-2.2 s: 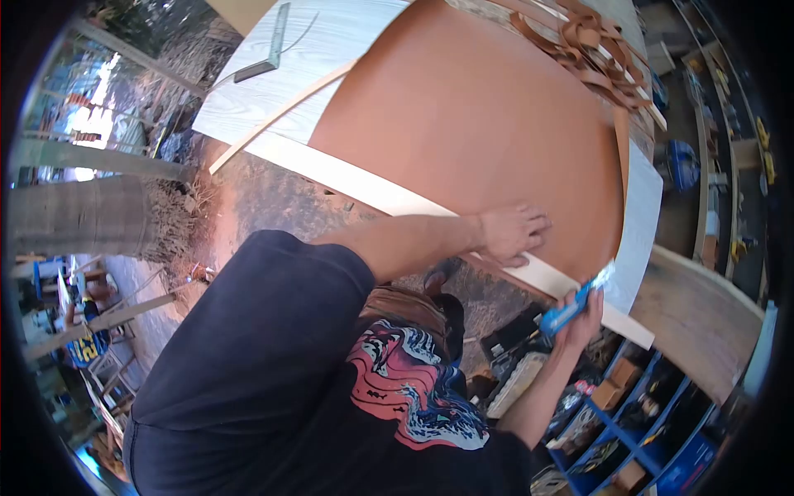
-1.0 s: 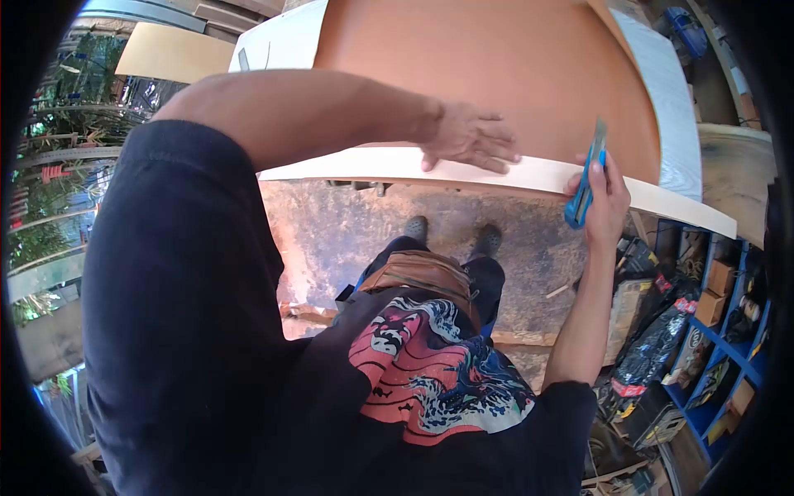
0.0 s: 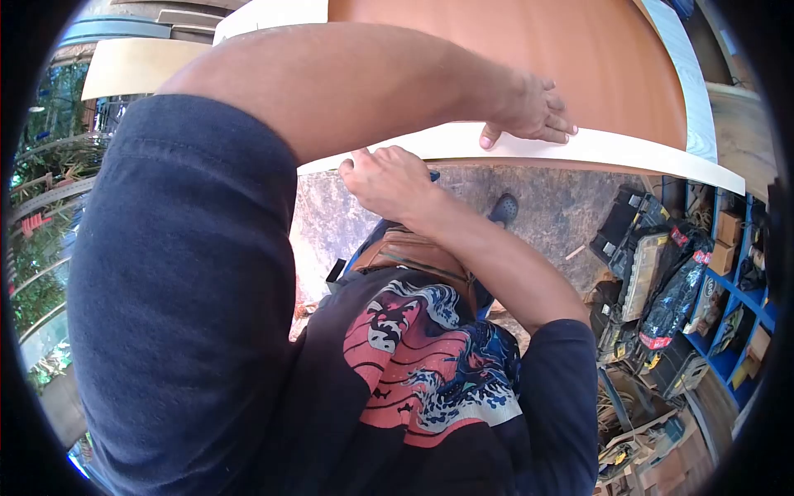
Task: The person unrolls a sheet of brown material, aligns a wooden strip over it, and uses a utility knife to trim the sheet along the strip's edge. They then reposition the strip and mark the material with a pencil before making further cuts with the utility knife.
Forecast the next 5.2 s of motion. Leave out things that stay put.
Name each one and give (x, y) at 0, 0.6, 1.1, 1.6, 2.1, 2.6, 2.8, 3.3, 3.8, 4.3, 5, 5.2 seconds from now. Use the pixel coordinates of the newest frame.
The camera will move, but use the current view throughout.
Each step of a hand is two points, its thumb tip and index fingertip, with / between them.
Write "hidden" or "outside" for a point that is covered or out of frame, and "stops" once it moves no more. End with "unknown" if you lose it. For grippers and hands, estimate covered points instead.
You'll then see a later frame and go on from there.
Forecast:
blue utility knife: (433, 176) (437, 169) (458, 168) (499, 173) (538, 175) (575, 180) (593, 181) (632, 184) (613, 165) (651, 170) (673, 176) (683, 178)
right hand: (360, 179)/(364, 175) (364, 179)/(369, 176) (384, 174)/(389, 172) (424, 176)/(428, 171) (467, 177)/(466, 175) (507, 175)/(504, 159) (526, 179)/(521, 163) (574, 177)/(569, 165) (625, 177)/(621, 170) (662, 182)/(654, 171) (683, 187)/(679, 177) (696, 189)/(690, 181)

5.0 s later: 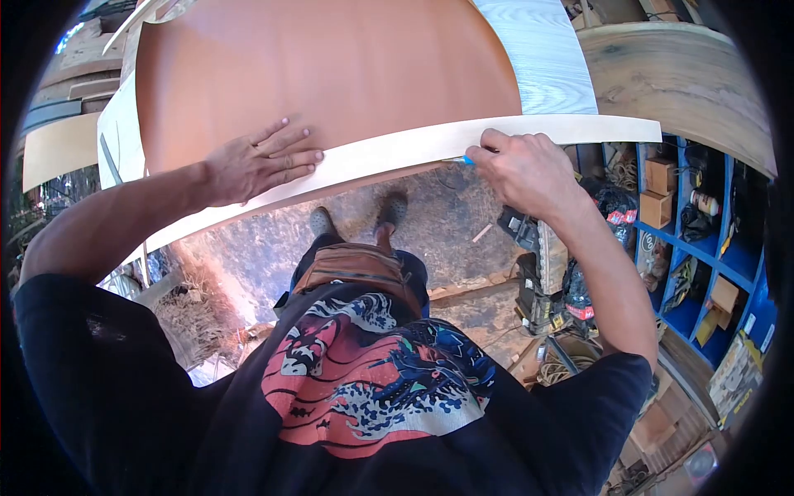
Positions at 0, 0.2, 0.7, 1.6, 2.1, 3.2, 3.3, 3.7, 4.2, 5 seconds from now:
blue utility knife: (470, 160) (492, 157) (525, 152) (546, 151) (556, 150) (548, 126) (545, 119) (538, 112) (549, 112) (484, 193)
long pale wooden strip: (372, 155) (372, 155) (372, 155) (372, 155) (372, 155) (403, 147) (403, 146) (398, 150) (482, 142) (409, 173)
right hand: (490, 169)/(483, 157) (517, 164)/(507, 156) (542, 158)/(537, 150) (556, 159)/(549, 146) (565, 160)/(558, 147) (531, 140)/(548, 115) (531, 134)/(547, 109) (523, 136)/(541, 110) (531, 135)/(552, 118) (515, 178)/(515, 166)

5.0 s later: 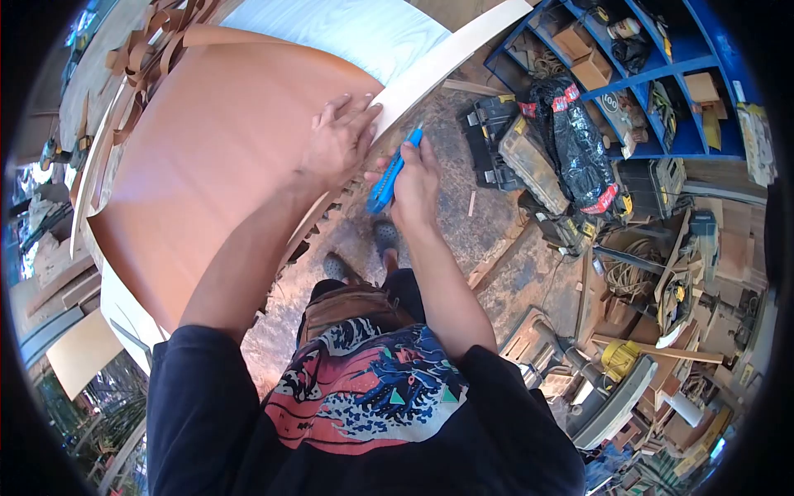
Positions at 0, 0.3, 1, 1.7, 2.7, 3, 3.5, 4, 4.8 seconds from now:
blue utility knife: (393, 172) (387, 163) (377, 157) (365, 168) (377, 152) (366, 165) (355, 179) (397, 167) (394, 287)
right hand: (406, 142)/(404, 132) (400, 131)/(412, 122) (393, 122)/(406, 114) (380, 135)/(391, 129) (396, 119)/(405, 113) (382, 132)/(392, 128) (372, 148)/(386, 141) (398, 137)/(407, 140) (382, 274)/(385, 260)

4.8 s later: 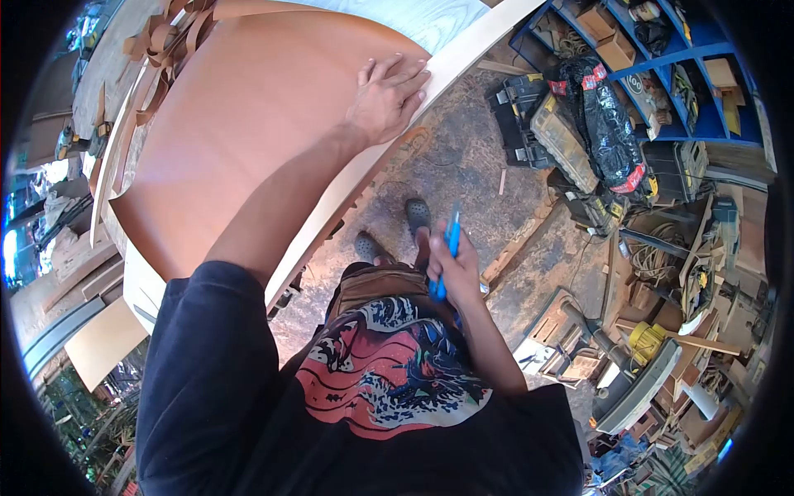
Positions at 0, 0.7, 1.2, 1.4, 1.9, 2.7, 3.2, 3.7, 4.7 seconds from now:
blue utility knife: (447, 254) (380, 219) (370, 194) (366, 196) (333, 239) (399, 221) (381, 199) (382, 185) (266, 331)
long pale wooden strip: (354, 177) (354, 177) (354, 177) (354, 177) (354, 177) (354, 177) (349, 177) (327, 189) (282, 262)
narrow brown offcut strip: (333, 223) (333, 223) (333, 223) (333, 223) (333, 223) (333, 246) hidden hidden hidden
left hand: (420, 96)/(427, 76) (417, 94)/(426, 76) (417, 94)/(426, 76) (416, 95)/(425, 77) (416, 94)/(425, 76) (414, 94)/(425, 77) (415, 93)/(424, 75) (298, 226)/(310, 184) (255, 302)/(277, 255)
right hand: (435, 240)/(436, 227) (388, 189)/(385, 177) (386, 161)/(377, 165) (382, 163)/(373, 169) (348, 203)/(344, 206) (393, 197)/(407, 196) (358, 172)/(383, 176) (355, 168)/(381, 168) (268, 317)/(264, 317)

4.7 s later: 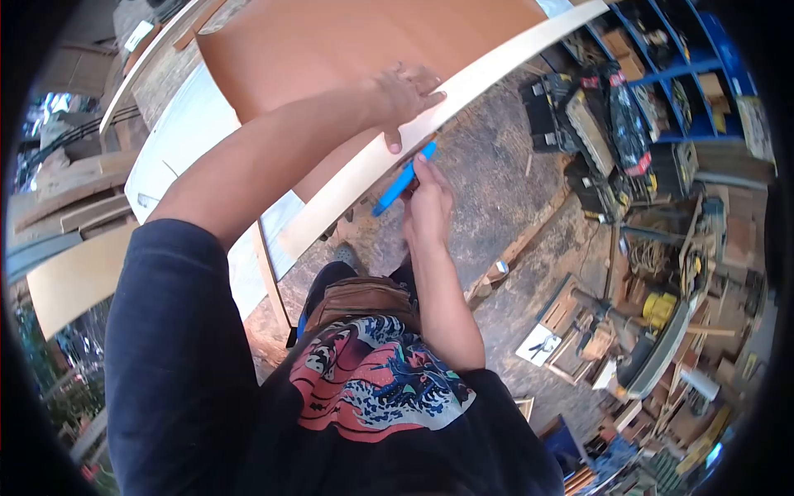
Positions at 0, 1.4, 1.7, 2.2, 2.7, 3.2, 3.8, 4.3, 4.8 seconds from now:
blue utility knife: (404, 180) (351, 224) (309, 271) (333, 291) (408, 212) (502, 274) (576, 209) (571, 59) (575, 47)
long pale wooden strip: (422, 122) (407, 134) (407, 134) (407, 134) (407, 134) (447, 102) (511, 62) (518, 38) (513, 40)
left hand: (388, 150)/(443, 96) (375, 142)/(441, 97) (375, 141)/(440, 97) (374, 142)/(441, 98) (373, 145)/(441, 97) (378, 148)/(443, 97) (456, 122)/(448, 87) (474, 91)/(462, 60) (481, 87)/(466, 54)
right hand: (421, 155)/(410, 159) (366, 201)/(353, 202) (321, 247)/(309, 247) (343, 270)/(338, 268) (404, 190)/(412, 186) (502, 259)/(505, 262) (572, 193)/(576, 193) (563, 44)/(570, 47) (565, 39)/(571, 37)

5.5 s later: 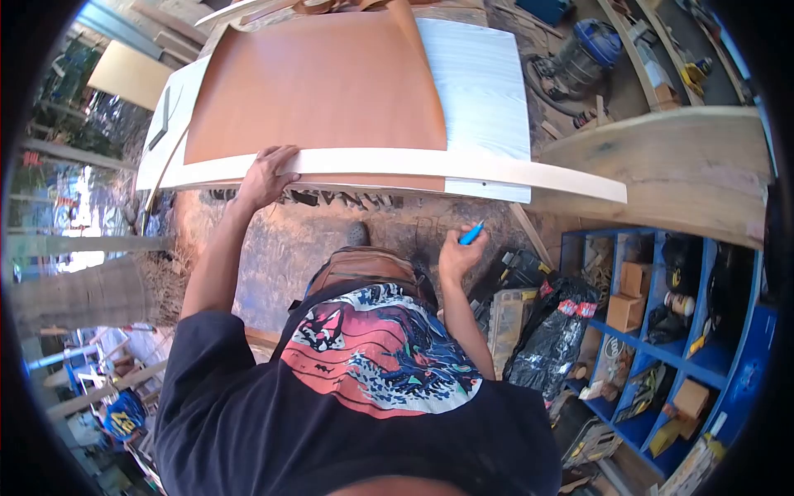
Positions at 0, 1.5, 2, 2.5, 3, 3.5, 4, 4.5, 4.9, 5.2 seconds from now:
blue utility knife: (470, 236) (434, 148) (424, 132) (454, 149) (456, 155) (456, 150) (265, 110) stops
long pale wooden strip: (366, 161) (154, 152) (152, 145) (158, 128) (163, 133) stops
thin wooden stick: (165, 167) (165, 167) (165, 167) (165, 167) (170, 122) (163, 99) (144, 171) (206, 141) (411, 97) (409, 104)
brown leather-like sheet: (320, 93) (318, 111) (322, 113) (335, 112) (330, 110) (333, 108) (314, 106) stops
left hand: (296, 176)/(295, 149) (157, 164)/(149, 172) (171, 145)/(163, 140) (175, 136)/(167, 130) (174, 134)/(177, 131) (174, 98)/(176, 104) (144, 172)/(149, 170) (206, 145)/(208, 140) (411, 83)/(398, 79) (330, 135)/(321, 138)
right hand: (457, 231)/(473, 227) (411, 142)/(436, 144) (407, 135)/(420, 142) (430, 148)/(448, 154) (428, 154)/(446, 152) (428, 145)/(454, 145) (258, 114)/(270, 109) (343, 87)/(349, 66) (424, 91)/(423, 72) (423, 94)/(417, 80)

